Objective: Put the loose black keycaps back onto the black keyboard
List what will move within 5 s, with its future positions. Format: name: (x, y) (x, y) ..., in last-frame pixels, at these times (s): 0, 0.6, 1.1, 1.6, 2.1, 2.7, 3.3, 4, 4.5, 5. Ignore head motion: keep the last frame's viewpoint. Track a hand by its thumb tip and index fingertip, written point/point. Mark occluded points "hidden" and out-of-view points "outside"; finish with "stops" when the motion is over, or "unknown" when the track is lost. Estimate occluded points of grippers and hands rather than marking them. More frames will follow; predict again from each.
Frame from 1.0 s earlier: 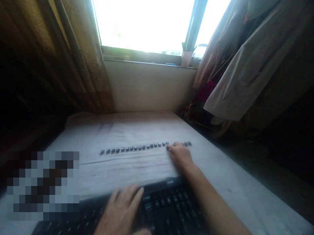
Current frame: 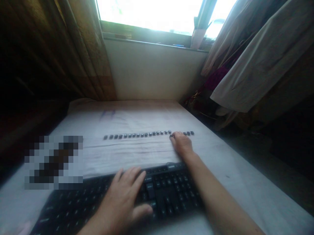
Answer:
black keycap: (171, 137) (166, 140) (159, 171) (155, 173) (155, 175) (156, 176) (156, 178) (156, 179) (156, 179) hidden
left hand: (147, 207)/(145, 174) (147, 210)/(147, 175) (154, 223)/(154, 182) (155, 226)/(156, 182) (157, 225)/(156, 180) (159, 226)/(157, 181) (160, 227)/(156, 180) (160, 223)/(156, 181) (159, 224)/(157, 181) (154, 215)/(156, 180)
right hand: (172, 137)/(172, 136) (167, 142)/(166, 141) (161, 173)/(156, 170) (159, 177)/(155, 177) (158, 179)/(156, 178) (161, 179)/(158, 179) (160, 178)/(157, 179) (160, 179)/(159, 183) (160, 177)/(159, 181) (184, 133)/(182, 136)

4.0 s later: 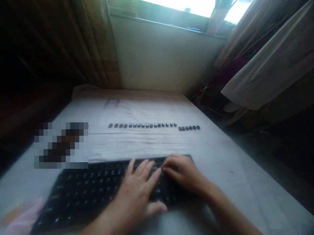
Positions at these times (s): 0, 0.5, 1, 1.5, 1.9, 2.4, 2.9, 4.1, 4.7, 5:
black keycap: (180, 129) (180, 129) (180, 129) (180, 129) (180, 128) (179, 132) (172, 156) (167, 162) stops
left hand: (163, 207)/(161, 170) (162, 208)/(161, 169) (157, 199)/(161, 169) (145, 176)/(158, 169) (158, 199)/(162, 169) (158, 204)/(160, 170) (159, 204)/(161, 171) (162, 206)/(165, 176) stops
right hand: (165, 168)/(164, 171) (165, 167)/(164, 169) (192, 126)/(188, 129) (184, 129)/(180, 124) (181, 130)/(179, 130) (179, 133)/(177, 133) (174, 160)/(170, 158) (169, 166)/(166, 163) (169, 167)/(164, 165) (168, 167)/(163, 165)

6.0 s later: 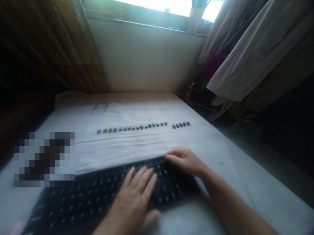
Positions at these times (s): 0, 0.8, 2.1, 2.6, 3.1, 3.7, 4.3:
black keycap: (174, 127) (174, 127) (174, 127) (174, 127) (174, 127) (175, 129) (171, 165)
left hand: (156, 207)/(156, 177) (147, 202)/(144, 166) (157, 208)/(153, 183) (161, 205)/(167, 195) (160, 208)/(165, 196) (161, 214)/(167, 198) (168, 219)/(168, 199)
right hand: (166, 157)/(163, 158) (175, 145)/(173, 144) (178, 145)/(174, 145) (182, 131)/(180, 131) (176, 128)/(173, 123) (176, 131)/(173, 129) (172, 169)/(168, 165)

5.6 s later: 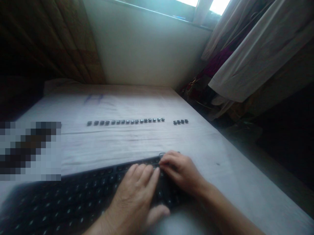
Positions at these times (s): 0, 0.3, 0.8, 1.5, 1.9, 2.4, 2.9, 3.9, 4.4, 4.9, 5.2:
black keycap: (175, 123) (175, 123) (175, 123) (175, 123) (175, 123) (175, 123) (175, 123) (176, 123) (176, 122) (170, 149) (167, 162)
left hand: (167, 208)/(159, 172) (168, 207)/(160, 173) (168, 207)/(161, 173) (168, 206)/(160, 173) (167, 205)/(160, 173) (165, 204)/(160, 172) (161, 199)/(156, 171) (162, 200)/(157, 171) (158, 198)/(159, 172) (158, 197)/(159, 174) (160, 201)/(161, 175)
right hand: (163, 165)/(160, 168) (162, 165)/(161, 169) (161, 164)/(160, 168) (165, 157)/(167, 160) (175, 149)/(177, 152) (175, 147)/(177, 150) (175, 138)/(173, 140) (176, 124)/(174, 125) (176, 124)/(174, 123) (172, 150)/(167, 147) (171, 165)/(164, 162)

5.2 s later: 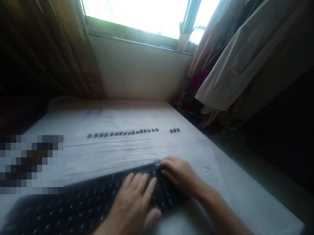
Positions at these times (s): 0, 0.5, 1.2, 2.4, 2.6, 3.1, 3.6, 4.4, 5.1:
black keycap: (171, 131) (171, 131) (171, 131) (171, 131) (171, 131) (171, 131) (171, 131) (176, 137) (178, 139)
left hand: (156, 205)/(156, 180) (165, 212)/(157, 180) (166, 202)/(161, 174) (155, 186)/(156, 168) (149, 180)/(144, 164) (149, 180)/(146, 167) stops
right hand: (164, 170)/(159, 168) (162, 173)/(155, 170) (161, 167)/(161, 169) (172, 154)/(169, 153) (171, 156)/(167, 156) (171, 148)/(167, 150) (173, 134)/(170, 128) (178, 138)/(175, 137) (179, 140)/(177, 138)

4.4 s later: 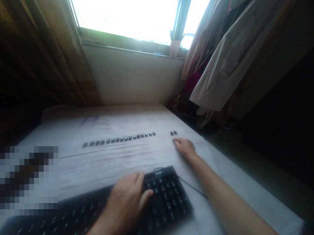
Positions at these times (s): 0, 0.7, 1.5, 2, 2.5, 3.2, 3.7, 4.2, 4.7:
black keycap: (174, 140) (176, 142) (164, 174) (158, 173) (156, 179) (156, 184) stops
left hand: (147, 187)/(145, 175) (147, 188)/(144, 174) (149, 188)/(146, 174) (150, 187)/(151, 172) (151, 188)/(154, 184) (153, 187)/(154, 184) (154, 191)/(159, 180) (152, 190)/(157, 181) (153, 188)/(156, 182)
right hand: (175, 141)/(172, 140) (177, 143)/(174, 141) (167, 176)/(162, 175) (159, 171)/(160, 180) (157, 176)/(165, 189) (159, 188)/(152, 182) (158, 187)/(156, 184) (160, 183)/(157, 184) (159, 185)/(152, 181)

